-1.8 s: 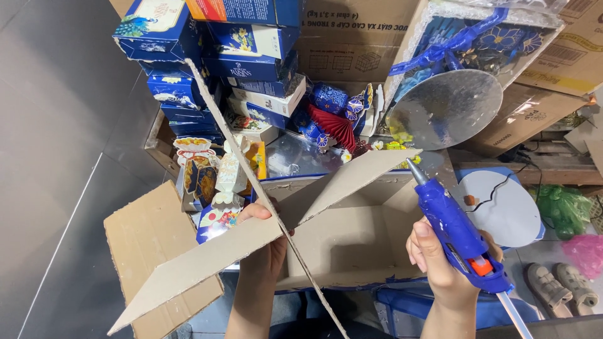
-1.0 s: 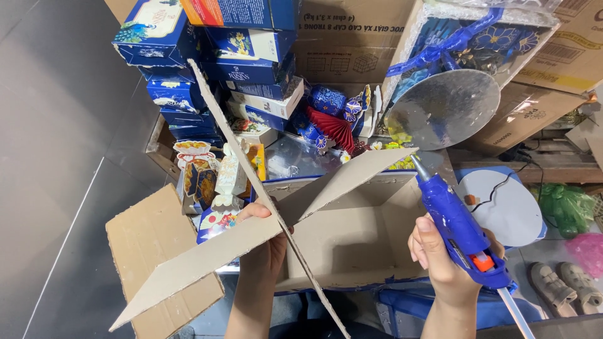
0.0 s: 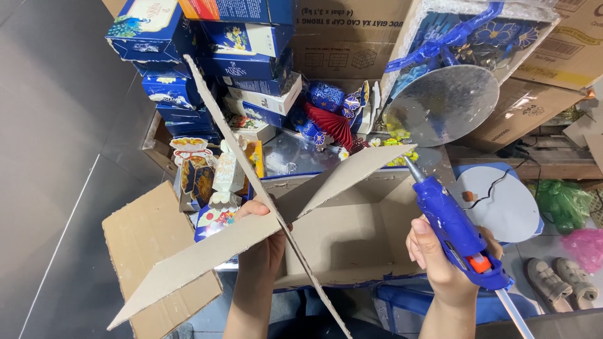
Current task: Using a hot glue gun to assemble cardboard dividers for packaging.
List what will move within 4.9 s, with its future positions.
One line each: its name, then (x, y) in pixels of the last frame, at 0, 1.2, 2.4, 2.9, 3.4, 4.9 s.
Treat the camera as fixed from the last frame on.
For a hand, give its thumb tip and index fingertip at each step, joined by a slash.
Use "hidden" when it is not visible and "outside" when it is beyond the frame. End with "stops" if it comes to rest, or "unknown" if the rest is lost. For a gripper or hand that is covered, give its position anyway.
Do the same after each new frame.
blue hot glue gun: (453, 226) (445, 230) (438, 226) (436, 227) (434, 227) (429, 230)
right hand: (414, 219)/(423, 247) (409, 222)/(427, 256) (403, 220)/(415, 254) (401, 223)/(416, 260) (400, 223)/(409, 256) (394, 227)/(406, 260)

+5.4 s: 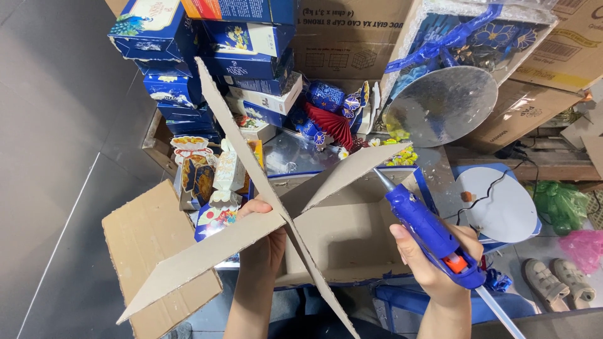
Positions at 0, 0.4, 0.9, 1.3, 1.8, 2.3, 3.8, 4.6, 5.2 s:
cross-shaped cardboard divider: (285, 218) (287, 216) (289, 216) (290, 217) (294, 219) (303, 220) stops
blue hot glue gun: (428, 229) (429, 229) (427, 230) (432, 229) (426, 236) (454, 237) (422, 244) stops
left hand: (262, 222)/(270, 206) (263, 223)/(271, 204) (263, 221)/(272, 204) (262, 225)/(274, 204) (260, 233)/(274, 206) (261, 228)/(272, 205) (256, 239)/(273, 211) (256, 241)/(275, 210) (256, 244)/(277, 210)
right hand: (395, 228)/(407, 251) (399, 230)/(418, 236) (396, 230)/(414, 231) (395, 228)/(418, 232) (392, 229)/(406, 237) (417, 235)/(407, 228) (386, 242)/(392, 242) (388, 239)/(394, 240) (389, 236)/(397, 236)

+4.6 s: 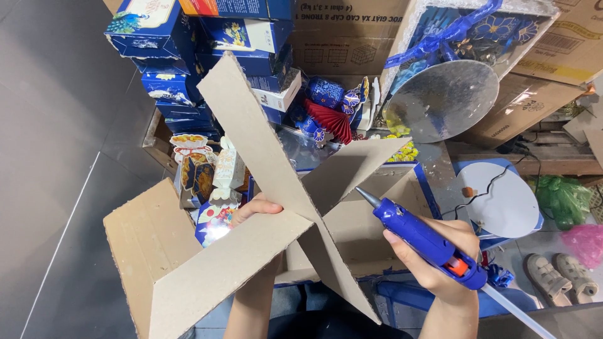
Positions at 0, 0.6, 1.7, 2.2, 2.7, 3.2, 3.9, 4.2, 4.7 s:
blue hot glue gun: (422, 237) (423, 236) (428, 235) (424, 234) (427, 231) (425, 230) (429, 229) (429, 229) (435, 227)
right hand: (387, 235)/(393, 236) (388, 232)/(396, 232) (392, 228)/(404, 236) (390, 231)/(402, 232) (394, 227)/(410, 227) (393, 227)/(406, 230) (398, 224)/(412, 226) (397, 223)/(414, 241) (405, 220)/(422, 237)

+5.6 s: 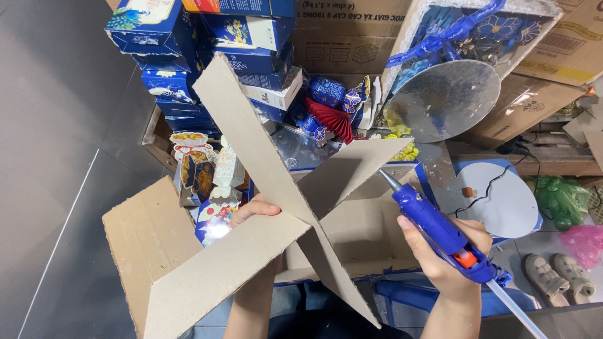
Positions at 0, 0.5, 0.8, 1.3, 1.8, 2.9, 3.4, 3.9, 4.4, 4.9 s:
cross-shaped cardboard divider: (301, 219) (301, 219) (300, 218) (301, 217) (271, 195) (325, 183) (352, 194) (359, 201) (358, 211) (364, 223)
blue hot glue gun: (434, 227) (438, 225) (438, 224) (439, 222) (448, 214) (540, 245) (456, 230) (458, 235) (480, 245) (495, 262)
left hand: (248, 241)/(274, 210) (247, 237)/(275, 209) (249, 238)/(274, 207) (251, 237)/(275, 206) (264, 200)/(259, 195) (297, 179)/(301, 176) (319, 189)/(322, 178) (329, 196)/(337, 178) (331, 200)/(340, 181) (335, 206)/(345, 189)
right hand: (405, 221)/(427, 245) (408, 218)/(432, 247) (407, 216)/(433, 247) (408, 214)/(433, 248) (413, 210)/(425, 244) (553, 238)/(527, 234) (417, 220)/(433, 171) (416, 230)/(422, 199) (434, 245)/(441, 238) (447, 255)/(447, 240)

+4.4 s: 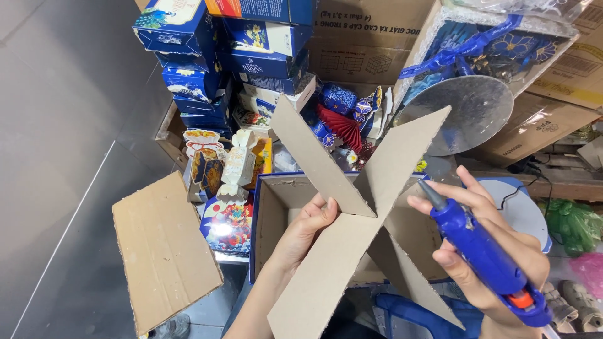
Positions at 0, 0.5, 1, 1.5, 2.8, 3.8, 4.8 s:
cross-shaped cardboard divider: (363, 217) (368, 228) (367, 222) (375, 232) (382, 246) stops
blue hot glue gun: (482, 254) (496, 272) (490, 237) (516, 137) (477, 166) stops
left hand: (337, 203)/(347, 186) (340, 209)/(351, 193) (337, 204)/(347, 194) (347, 215)/(353, 208) (356, 224)/(362, 220) stops
right hand: (436, 251)/(444, 246) (449, 262)/(450, 248) (442, 247)/(446, 243) (458, 158)/(461, 174) (425, 181)/(466, 222) (425, 180)/(478, 219) (425, 177)/(478, 218)

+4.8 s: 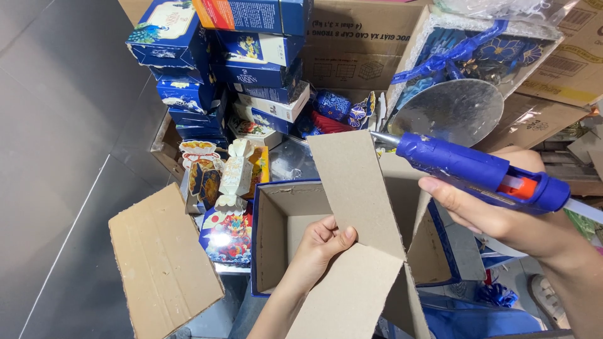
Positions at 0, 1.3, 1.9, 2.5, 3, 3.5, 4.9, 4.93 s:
right hand: (423, 185)/(476, 224) (422, 185)/(466, 220) (428, 187)/(459, 219) (428, 189)/(473, 227) (423, 191)/(463, 224) (426, 193)/(465, 223) (421, 197)/(456, 224) (422, 197)/(457, 224)

